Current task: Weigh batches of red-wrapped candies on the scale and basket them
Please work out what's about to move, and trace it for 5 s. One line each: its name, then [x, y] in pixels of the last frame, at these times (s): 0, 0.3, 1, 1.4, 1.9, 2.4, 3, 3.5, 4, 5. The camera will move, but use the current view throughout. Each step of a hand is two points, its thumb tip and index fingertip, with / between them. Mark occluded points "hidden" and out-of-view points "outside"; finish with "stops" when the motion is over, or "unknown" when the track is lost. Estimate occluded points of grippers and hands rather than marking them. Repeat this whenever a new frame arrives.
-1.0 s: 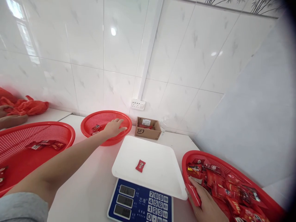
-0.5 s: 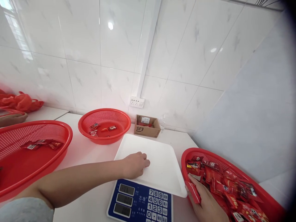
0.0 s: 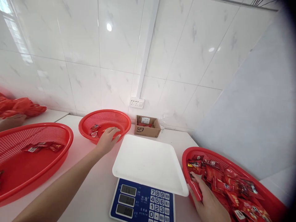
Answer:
red candy with large black character: [196, 187] [206, 186] [147, 148] [144, 145] stops
dark red candy with black patch: hidden hidden hidden hidden hidden hidden hidden hidden [188, 153] [164, 176]
left hand: [119, 134]/[120, 131] [113, 150]/[115, 149] [115, 153]/[116, 151] [115, 153]/[115, 151] [115, 153]/[115, 152] [116, 154]/[117, 153] [116, 154]/[117, 154] [117, 155]/[118, 154] [109, 148]/[110, 147] [133, 163]/[139, 170]
right hand: [193, 185]/[193, 174] [195, 177]/[196, 174] [148, 157]/[143, 150] [145, 153]/[145, 140] [218, 214]/[203, 194] [202, 188]/[204, 187] [207, 182]/[202, 178] unknown

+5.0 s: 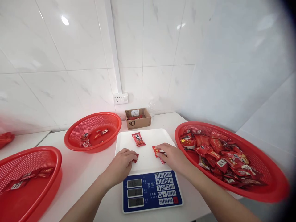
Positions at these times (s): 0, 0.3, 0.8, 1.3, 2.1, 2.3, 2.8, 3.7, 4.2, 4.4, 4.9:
dark red candy with white label: [136, 158] [135, 156] [134, 148] [135, 149] [131, 150] stops
small orange-red candy: [156, 150] [155, 150] [150, 146] [149, 145] [152, 146] stops
dark red candy with black patch: [162, 160] [163, 161] [157, 154] [145, 157] [141, 157] stops
red candy with small emblem: hidden hidden hidden hidden hidden hidden [195, 145] [151, 156] [148, 155] stops
left hand: [130, 160]/[139, 163] [136, 158]/[137, 154] [135, 150]/[135, 149] [137, 153]/[138, 151] [144, 174]/[146, 162] [142, 174]/[144, 163] [141, 175]/[142, 164] [143, 177]/[145, 161] stops
right hand: [158, 153]/[154, 150] [159, 155]/[155, 151] [156, 149]/[150, 149] [150, 156]/[143, 153] [173, 146]/[168, 140] [195, 147]/[189, 139] [198, 147]/[191, 140] [158, 165]/[146, 157] [155, 162]/[142, 155] [155, 163]/[144, 154] [153, 160]/[144, 153]

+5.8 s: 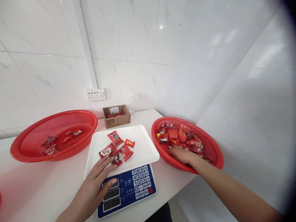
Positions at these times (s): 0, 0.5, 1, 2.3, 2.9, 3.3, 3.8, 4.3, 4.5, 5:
small orange-red candy: hidden hidden [161, 141] [125, 138] stops
left hand: [113, 179]/[117, 166] [115, 178]/[118, 166] [114, 180]/[117, 167] [111, 184]/[114, 170] [106, 188]/[110, 175] [107, 184]/[111, 173] [111, 185]/[113, 173] [112, 184]/[115, 173] [113, 184]/[115, 173] [114, 181]/[116, 170]
right hand: [169, 154]/[168, 157] [170, 155]/[169, 158] [156, 135]/[153, 134] [126, 138]/[121, 135] [140, 129]/[136, 127] [163, 145]/[158, 137] [160, 137]/[161, 136] [160, 147]/[157, 129] [162, 147]/[157, 133] [159, 138]/[156, 129]

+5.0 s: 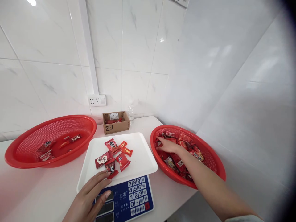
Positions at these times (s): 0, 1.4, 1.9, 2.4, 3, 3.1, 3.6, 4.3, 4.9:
red candy with gold lettering: hidden hidden hidden [141, 147] [129, 143] [130, 143] [135, 160] [131, 155] [130, 154]
left hand: [109, 193]/[112, 180] [108, 193]/[111, 181] [106, 195]/[110, 183] [106, 197]/[110, 185] [101, 200]/[106, 188] stops
right hand: [158, 147]/[156, 138] [161, 148]/[161, 145] [162, 143]/[163, 144] [142, 149]/[147, 154] [130, 146]/[131, 151] [132, 147]/[133, 150] [139, 163]/[133, 156] [134, 157]/[128, 154] [129, 155]/[124, 150]

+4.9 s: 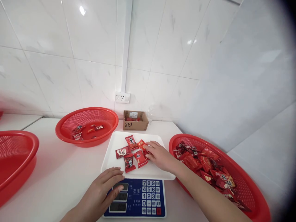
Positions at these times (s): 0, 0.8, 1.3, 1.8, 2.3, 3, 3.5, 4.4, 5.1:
red candy with large black character: [131, 142] [131, 142] [131, 142] [131, 142] [131, 142] [131, 142] [131, 142] [126, 138] [128, 139]
left hand: [121, 187]/[125, 178] [119, 186]/[123, 178] [120, 164]/[124, 159] [125, 152]/[125, 148] [121, 151]/[119, 153] [126, 149]/[127, 149] [128, 145]/[130, 142] [124, 133]/[125, 131] [133, 149]/[131, 144]
right hand: [147, 154]/[142, 148] [161, 154]/[158, 147] [168, 144]/[163, 140] [165, 139]/[162, 137] [165, 140]/[161, 138] stops

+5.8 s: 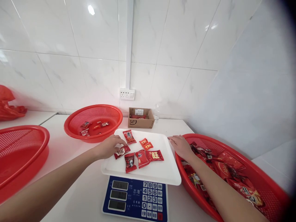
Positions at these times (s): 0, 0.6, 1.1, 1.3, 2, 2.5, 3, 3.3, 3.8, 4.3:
red candy with large black character: [129, 136] [129, 136] [130, 140] [130, 142] [123, 140] stops
small orange-red candy: [148, 146] [148, 146] [148, 146] [148, 146] [148, 146] [148, 142] [131, 137] [121, 157] [98, 204] [87, 212]
small orange-red candy: [144, 142] [144, 142] [144, 142] [144, 142] [144, 138] [149, 140] [128, 131] [119, 150] [100, 190] [95, 195]
red candy with gold lettering: [155, 155] [155, 155] [155, 155] [155, 155] [155, 155] [155, 155] [155, 155] [155, 155] [155, 156] [161, 147]
left hand: [119, 147]/[127, 147] [121, 146]/[130, 144] [129, 140]/[134, 140] [128, 143]/[132, 143] [146, 141]/[145, 137] [151, 145]/[150, 141] [132, 133]/[132, 133] unknown
right hand: [171, 139]/[166, 140] [171, 139]/[166, 140] [171, 139]/[166, 140] [171, 139]/[166, 140] [171, 139]/[166, 140] [171, 139]/[166, 140] [170, 139]/[165, 140] [170, 139]/[166, 140] [157, 157]/[151, 148] [157, 151]/[157, 151]

